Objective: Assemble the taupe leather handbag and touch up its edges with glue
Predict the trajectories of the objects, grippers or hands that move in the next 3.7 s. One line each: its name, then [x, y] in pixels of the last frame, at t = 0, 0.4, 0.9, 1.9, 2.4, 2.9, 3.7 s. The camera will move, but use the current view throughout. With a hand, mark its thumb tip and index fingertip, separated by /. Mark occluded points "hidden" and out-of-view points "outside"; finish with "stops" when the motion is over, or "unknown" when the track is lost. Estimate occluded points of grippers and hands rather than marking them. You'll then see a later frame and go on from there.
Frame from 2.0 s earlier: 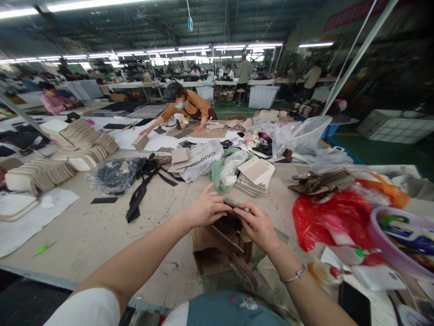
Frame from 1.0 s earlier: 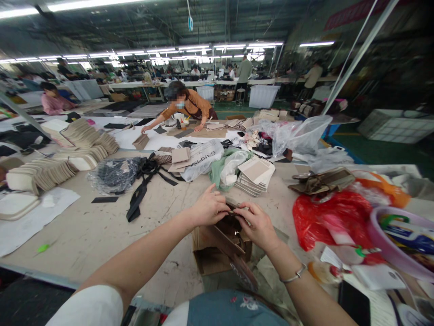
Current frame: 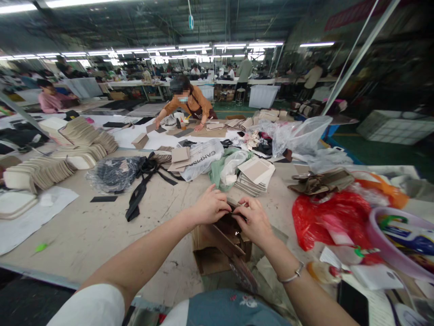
left hand: [227, 211]/[229, 212] [226, 208]/[225, 210] [229, 205]/[227, 206] [230, 205]/[227, 207] [228, 205]/[227, 207] [220, 206]/[219, 199] [219, 204]/[220, 205]
right hand: [236, 214]/[234, 214] [236, 215]/[234, 214] [238, 212]/[238, 204] [243, 213]/[239, 214] [230, 208]/[230, 207] [235, 205]/[234, 211] [230, 210]/[230, 215]

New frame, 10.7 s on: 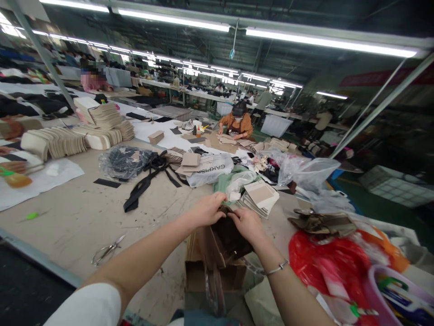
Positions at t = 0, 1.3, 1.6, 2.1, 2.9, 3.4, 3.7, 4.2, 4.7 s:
left hand: [223, 213]/[226, 203] [217, 209]/[216, 210] [217, 209]/[215, 210] [217, 220]/[217, 198] [215, 217]/[217, 209] [217, 211]/[217, 212] stops
right hand: [230, 213]/[232, 218] [228, 214]/[228, 212] [225, 212]/[225, 211] [225, 207]/[227, 211] [226, 211]/[227, 217] [226, 212]/[227, 218] [221, 216]/[223, 212] [223, 211]/[221, 212] [220, 214]/[218, 208]

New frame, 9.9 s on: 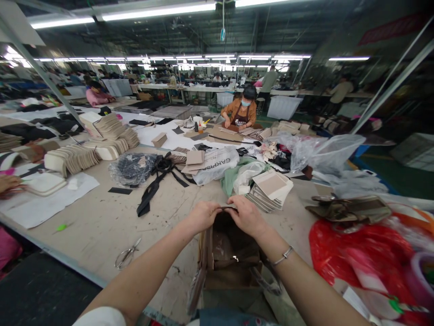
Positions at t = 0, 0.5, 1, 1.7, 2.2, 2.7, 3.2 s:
right hand: [229, 208]/[227, 206] [227, 211]/[225, 211] [227, 208]/[228, 212] [228, 209]/[228, 211] [228, 208]/[227, 208] [224, 208]/[226, 213] [231, 212]/[230, 195]

